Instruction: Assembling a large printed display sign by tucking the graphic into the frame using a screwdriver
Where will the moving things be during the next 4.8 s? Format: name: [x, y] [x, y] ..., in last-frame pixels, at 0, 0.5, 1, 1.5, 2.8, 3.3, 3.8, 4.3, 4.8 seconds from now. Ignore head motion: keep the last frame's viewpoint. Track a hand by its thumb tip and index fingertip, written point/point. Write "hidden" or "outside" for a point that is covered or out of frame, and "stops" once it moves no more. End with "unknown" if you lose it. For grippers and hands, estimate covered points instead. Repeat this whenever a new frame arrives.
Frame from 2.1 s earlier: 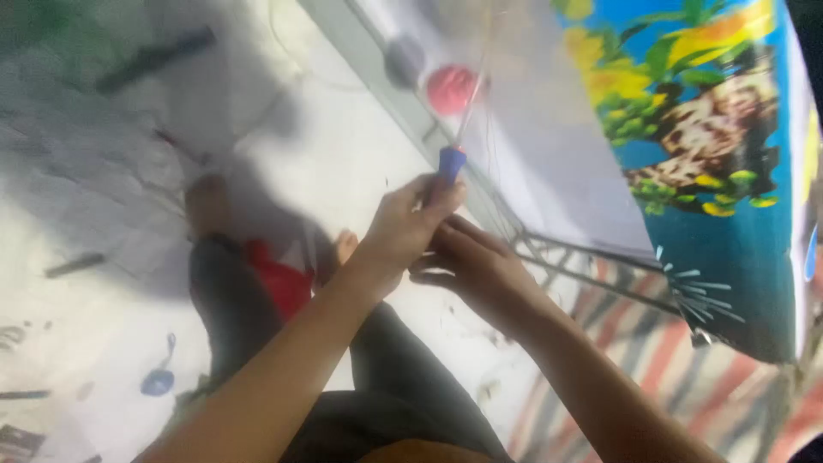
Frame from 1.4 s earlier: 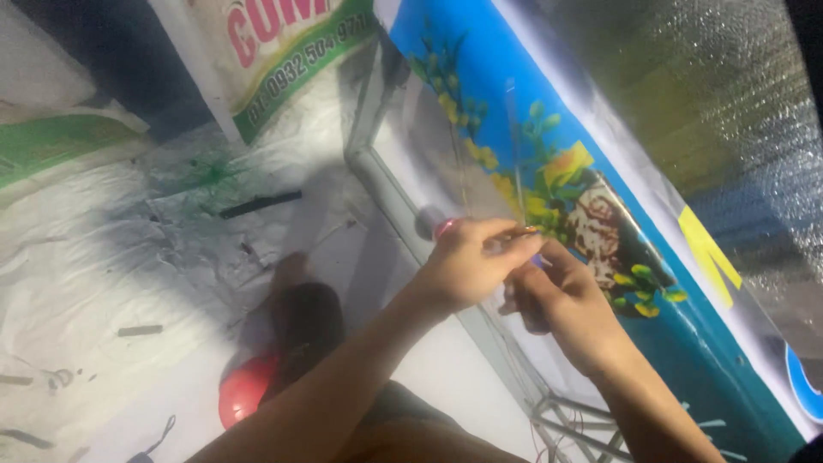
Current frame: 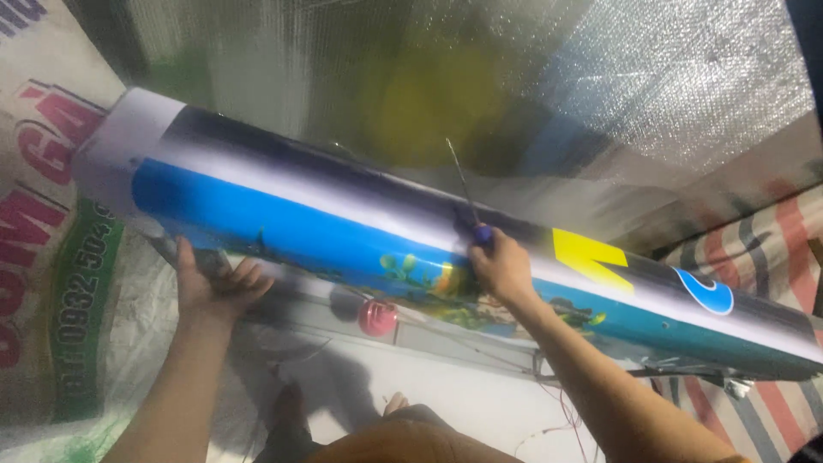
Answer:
blue-handled screwdriver with orange cap: [480, 225] [488, 222] [495, 221] [501, 235] [515, 243] [507, 194] [389, 212] [379, 207] [373, 207]
blue floral printed banner with white back: [437, 264] [440, 246] [439, 270] [462, 260] [457, 269] [447, 258] [451, 271] stops
left hand: [176, 233]/[215, 257] [204, 240]/[238, 250] [195, 217]/[150, 187] [391, 116]/[316, 71] [306, 173]/[313, 156] [290, 184]/[298, 176] [247, 167]/[255, 159] [270, 211]/[272, 198] [273, 211]/[273, 201]
right hand: [472, 252]/[478, 244] [480, 245]/[488, 246] [490, 246]/[496, 249] [494, 258]/[496, 250] [492, 263]/[495, 260] [503, 223]/[495, 221] [418, 232]/[408, 211] [401, 219]/[393, 198] [396, 219]/[386, 201]

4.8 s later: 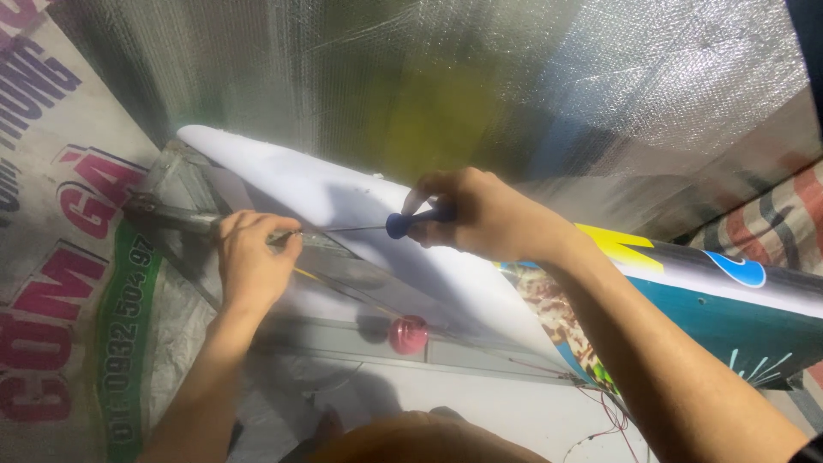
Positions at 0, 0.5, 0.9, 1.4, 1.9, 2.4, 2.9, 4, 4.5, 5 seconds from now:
blue-handled screwdriver with orange cap: [392, 226] [388, 226] [388, 223] [385, 220] [388, 216] [406, 219] [385, 215] [384, 213] stops
right hand: [415, 235]/[404, 218] [408, 235]/[399, 217] [400, 230]/[401, 215] [394, 223]/[400, 216] [394, 221]/[399, 216] [422, 225]/[419, 218] [402, 209]/[411, 200] [391, 203]/[406, 209] [393, 197]/[407, 202] [386, 202]/[399, 202]

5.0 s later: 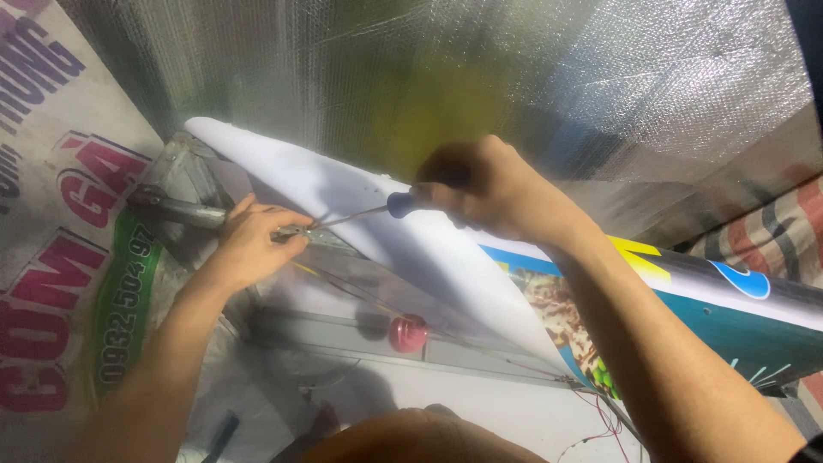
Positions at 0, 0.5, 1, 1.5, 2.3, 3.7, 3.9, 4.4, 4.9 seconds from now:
blue-handled screwdriver with orange cap: [395, 206] [363, 191] [359, 176] [361, 182] [360, 180] [331, 158] [327, 157] [322, 151] [324, 146]
right hand: [401, 199]/[413, 200] [370, 196]/[390, 170] [388, 170]/[381, 145] [384, 173]/[382, 150] [394, 168]/[383, 157] [302, 72]/[323, 41] [329, 104]/[314, 43] [326, 105]/[292, 15] [276, 64]/[302, 19]

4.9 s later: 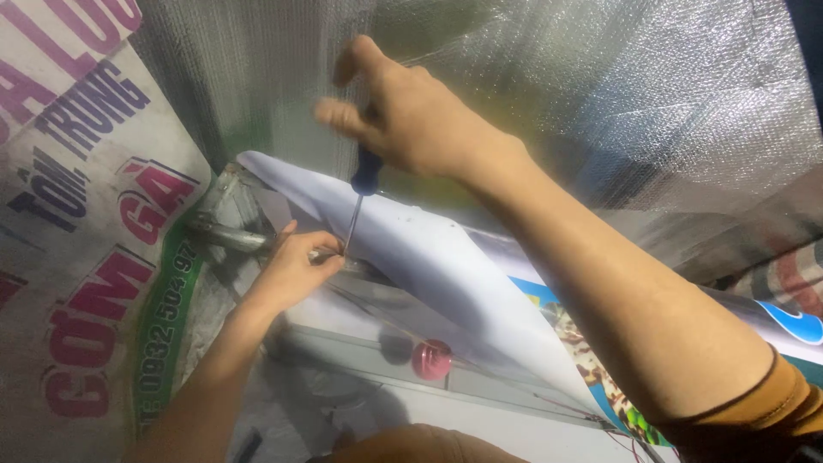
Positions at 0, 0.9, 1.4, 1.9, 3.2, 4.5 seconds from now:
right hand: [325, 116]/[346, 77] [359, 157]/[332, 97] [344, 127]/[353, 98] [389, 161]/[350, 91] [366, 136]/[374, 130] [374, 168]/[325, 79]

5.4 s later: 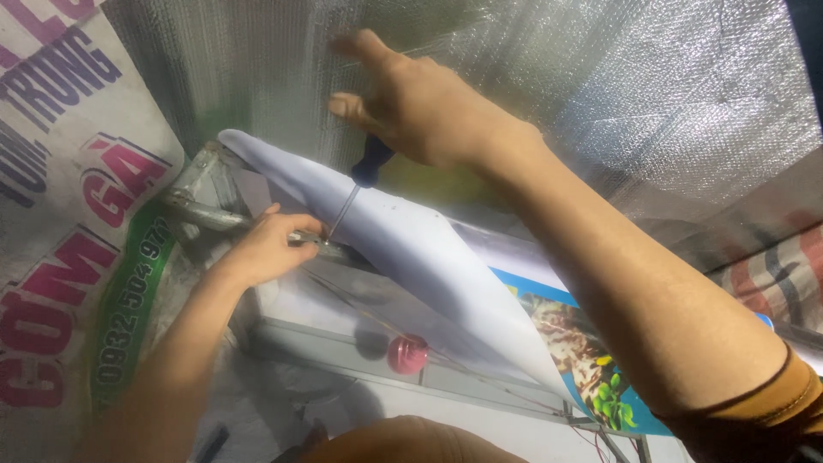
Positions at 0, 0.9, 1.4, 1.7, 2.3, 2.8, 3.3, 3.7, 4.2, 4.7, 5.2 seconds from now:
right hand: [340, 109]/[343, 46] [366, 117]/[337, 68] [386, 160]/[316, 79] [362, 117]/[350, 75] [379, 146]/[322, 59] [369, 151]/[326, 68] [331, 103]/[330, 41] [342, 111]/[334, 43] [365, 138]/[324, 44] [322, 144]/[301, 49] [372, 151]/[321, 67]

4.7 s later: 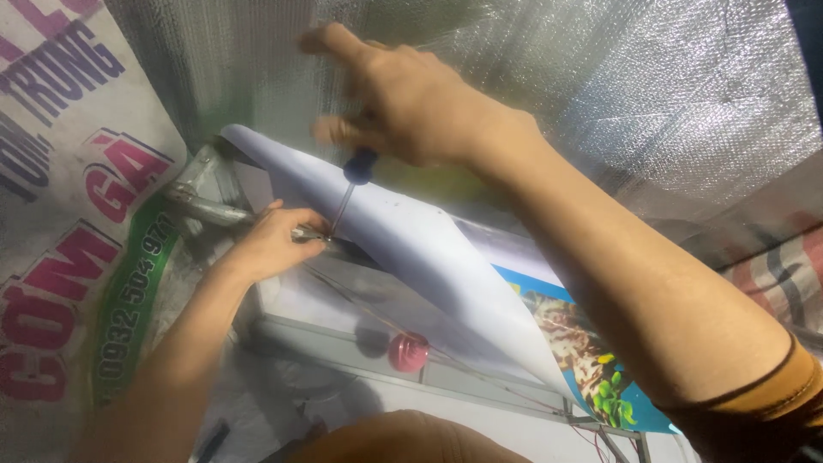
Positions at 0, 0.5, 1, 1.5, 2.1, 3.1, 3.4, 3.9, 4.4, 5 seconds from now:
blue-handled screwdriver with orange cap: [356, 172] [368, 170] [342, 175] [266, 193] [244, 196] [274, 189] [294, 194] [305, 193] [313, 186] [323, 184]
left hand: [319, 247]/[325, 236] [321, 249]/[327, 235] [325, 246]/[329, 236] [309, 238]/[316, 236] [299, 240]/[305, 230] [314, 249]/[316, 239] [317, 254]/[317, 243] [316, 243]/[308, 244] stops
right hand: [330, 137]/[309, 40] [380, 144]/[329, 58] [338, 128]/[321, 34] [254, 157]/[250, 121] [229, 127]/[192, 91] [265, 135]/[266, 121] [260, 145]/[279, 143] [281, 149]/[305, 136] [316, 159]/[306, 127] [303, 141]/[322, 129]

